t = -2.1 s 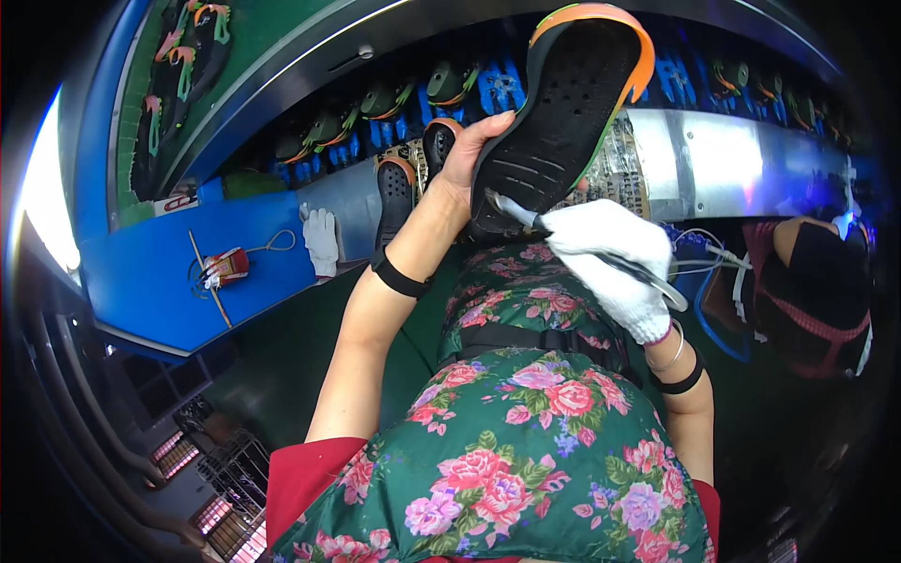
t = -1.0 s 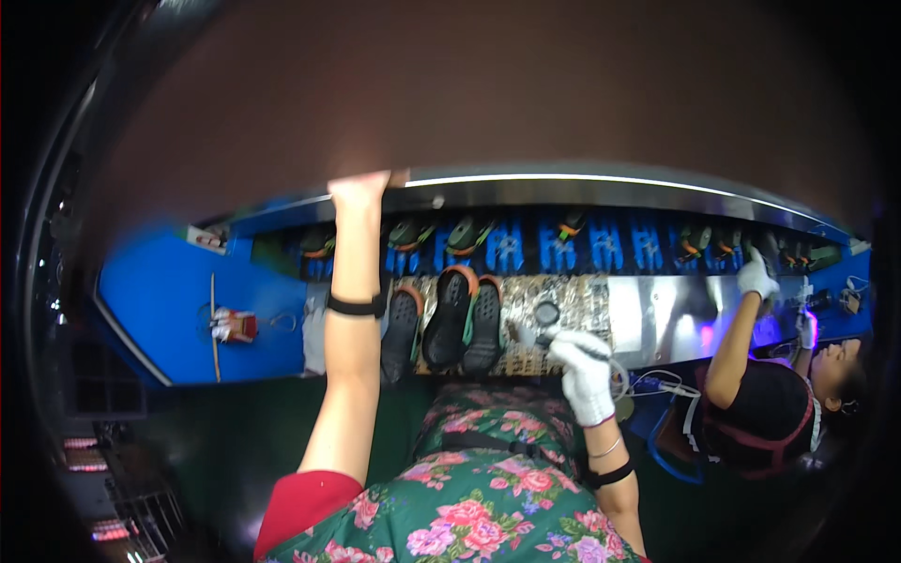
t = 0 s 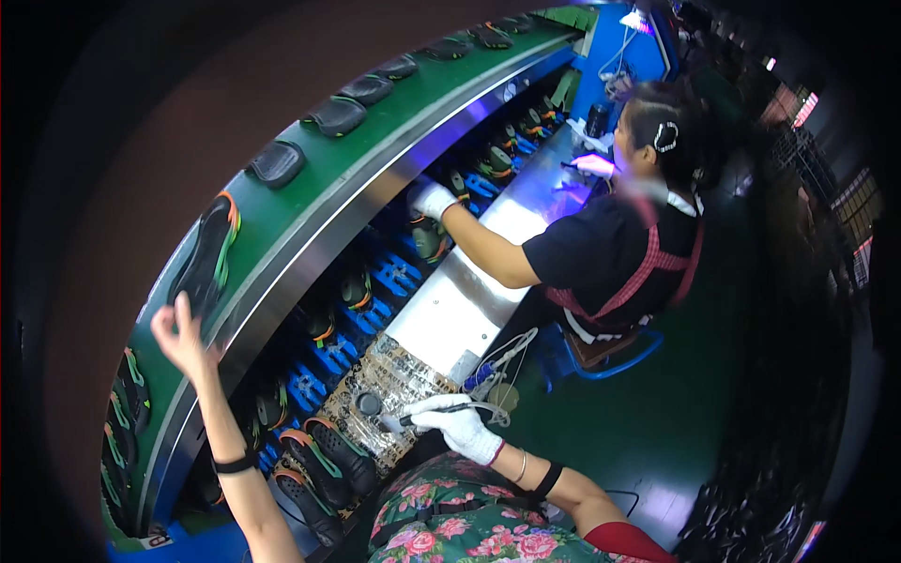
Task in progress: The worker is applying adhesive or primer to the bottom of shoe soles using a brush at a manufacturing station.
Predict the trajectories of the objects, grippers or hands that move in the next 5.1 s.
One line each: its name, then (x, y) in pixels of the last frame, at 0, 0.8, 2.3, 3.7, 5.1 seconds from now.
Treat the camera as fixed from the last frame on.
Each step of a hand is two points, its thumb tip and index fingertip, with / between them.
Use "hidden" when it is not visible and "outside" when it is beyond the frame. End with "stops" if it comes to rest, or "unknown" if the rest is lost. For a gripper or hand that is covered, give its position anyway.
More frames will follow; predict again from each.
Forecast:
glue brush with feed tube: (408, 419) (339, 448) (318, 467) (342, 489) (343, 475)
black sole with orange and green trim: (207, 262) (387, 469) (342, 435) (293, 439) (284, 426)
left hand: (194, 286)/(188, 298) (324, 452)/(387, 439) (311, 461)/(354, 436) (259, 467)/(316, 424) (247, 456)/(298, 402)
right hand: (422, 417)/(414, 407) (365, 452)/(353, 436) (356, 491)/(333, 486) (376, 503)/(363, 499) (373, 494)/(364, 492)

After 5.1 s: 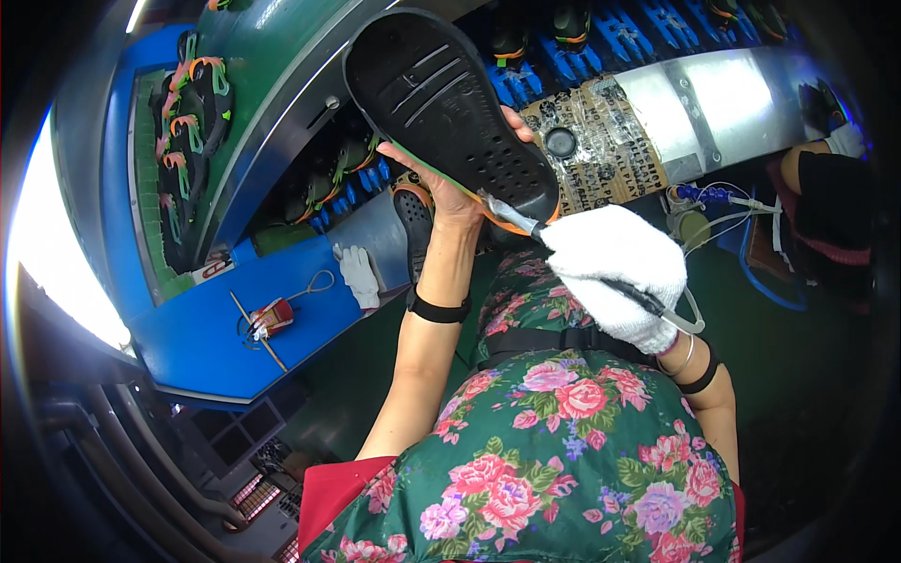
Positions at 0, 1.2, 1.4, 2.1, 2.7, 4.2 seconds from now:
glue brush with feed tube: (529, 227) (540, 240) (539, 256) (570, 178) (557, 105) (564, 151)
black sole with orange and green trim: (448, 124) (585, 156) (575, 167) (553, 158) (552, 154) (512, 128)
left hand: (366, 160)/(485, 96) (509, 104)/(583, 136) (526, 111)/(580, 146) (519, 162)/(561, 157) (497, 156)/(582, 139) (453, 139)/(566, 96)
right hand: (558, 275)/(554, 268) (579, 296)/(554, 284) (580, 296)/(562, 288) (607, 201)/(599, 191) (606, 188)/(587, 159) (596, 222)/(586, 207)

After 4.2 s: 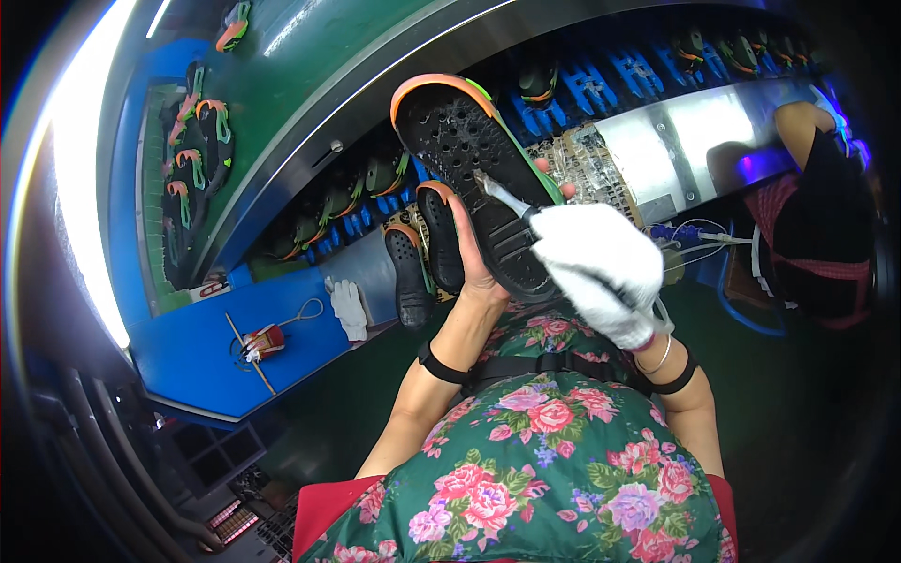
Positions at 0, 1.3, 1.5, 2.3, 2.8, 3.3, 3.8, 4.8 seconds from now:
glue brush with feed tube: (521, 210) (520, 258) (507, 302) (512, 311) (512, 305) (506, 253) (546, 222) (584, 230)
black sole with orange and green trim: (481, 186) (467, 179) (466, 182) (533, 184) (521, 171) (460, 192) hidden hidden
left hand: (431, 195)/(529, 155) (412, 186)/(515, 144) (415, 183)/(524, 155) (459, 188)/(547, 174) (458, 177)/(529, 161) (403, 226)/(473, 183) (215, 156)/(241, 107) outside
right hand: (547, 269)/(537, 258) (549, 302)/(544, 301) (546, 321)/(541, 315) (551, 339)/(539, 331) (549, 312)/(546, 303) (550, 257)/(541, 250) (573, 236)/(568, 215) (604, 235)/(601, 216)

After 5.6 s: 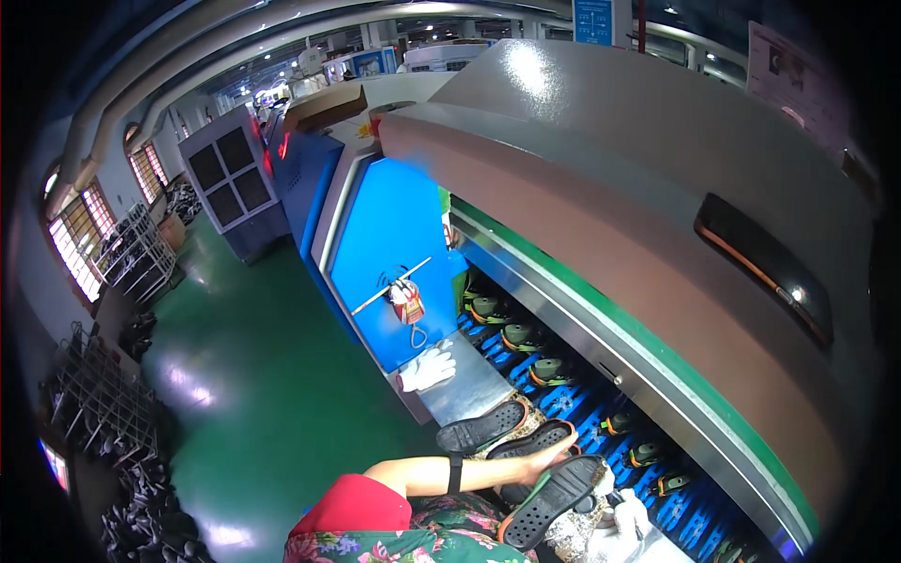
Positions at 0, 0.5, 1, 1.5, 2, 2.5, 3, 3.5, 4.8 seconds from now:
glue brush with feed tube: (608, 498) (600, 482) (637, 438) (622, 442) (597, 451) (623, 477) (593, 496) (600, 502) (589, 526)
black sole with orange and green trim: (552, 502) (574, 474) (581, 465) (584, 464) (591, 460) (583, 483) (594, 476) (609, 470) (633, 468)
left hand: (575, 443)/(586, 471) (559, 435)/(587, 482) (563, 423)/(599, 462) (568, 427)/(600, 465) (560, 427)/(597, 473) (573, 440)/(606, 479) (582, 440)/(605, 492) (593, 428)/(619, 491) (610, 421)/(642, 486)
right hand: (619, 501)/(625, 487) (599, 495)/(609, 482) (601, 476)/(617, 461) (580, 477)/(597, 464) (581, 491)/(597, 475) (594, 513)/(605, 501) (578, 529)/(591, 518) (568, 533)/(582, 518) (579, 550)/(585, 549)

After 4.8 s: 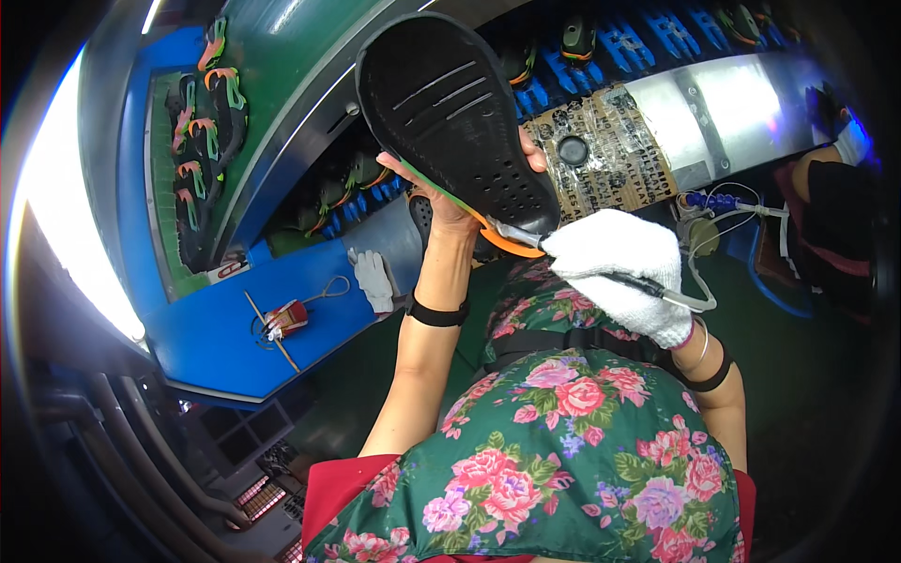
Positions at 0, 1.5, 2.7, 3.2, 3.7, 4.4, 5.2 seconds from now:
glue brush with feed tube: (532, 241) (551, 279) (592, 196) (576, 204) (585, 115) (569, 157) (536, 222)
black sole with orange and green trim: (462, 134) (528, 142) (553, 187) (548, 174) (575, 177) (546, 171) (505, 131)
left hand: (362, 171)/(506, 122) (413, 120)/(562, 114) (522, 168)/(564, 166) (472, 180)/(543, 157) (525, 185)/(593, 171) (509, 176)/(577, 158) (452, 144)/(546, 97)
right hand: (571, 270)/(571, 265) (587, 297)/(585, 286) (621, 226)/(615, 208) (606, 254)/(600, 241) (623, 223)/(601, 193) (600, 243)/(584, 214) (569, 276)/(554, 265)

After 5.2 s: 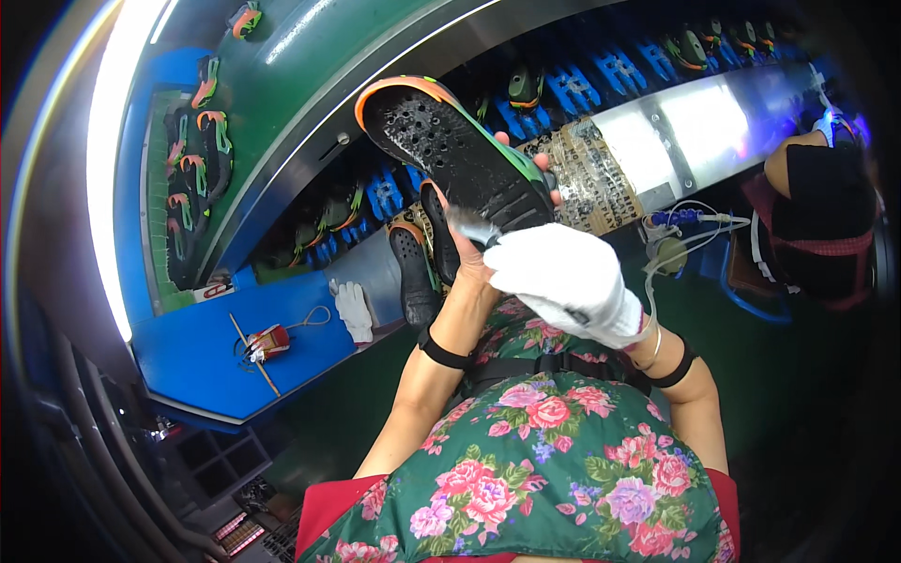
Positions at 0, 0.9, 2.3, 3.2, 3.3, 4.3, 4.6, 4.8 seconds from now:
glue brush with feed tube: (489, 236) (508, 263) (528, 171) (555, 224) (555, 222) (554, 205) (548, 203) (545, 203)
black sole with orange and green trim: (465, 162) (482, 157) (518, 202) hidden hidden hidden hidden hidden
black sole with orange and green trim: hidden hidden hidden hidden hidden (512, 271) (529, 271) (532, 266)
left hand: (420, 175)/(500, 131) (423, 165)/(522, 142) (478, 199)/(536, 192) (316, 36)/(358, 15) (348, 12)/outside (481, 178)/(490, 191) (460, 215)/(550, 216) (476, 224)/(562, 235)
right hand: (521, 284)/(505, 272) (539, 303)/(526, 294) (563, 212)/(544, 200) (574, 234)/(570, 218) (578, 232)/(574, 216) (589, 223)/(581, 197) (578, 226)/(569, 191) (579, 226)/(570, 201)

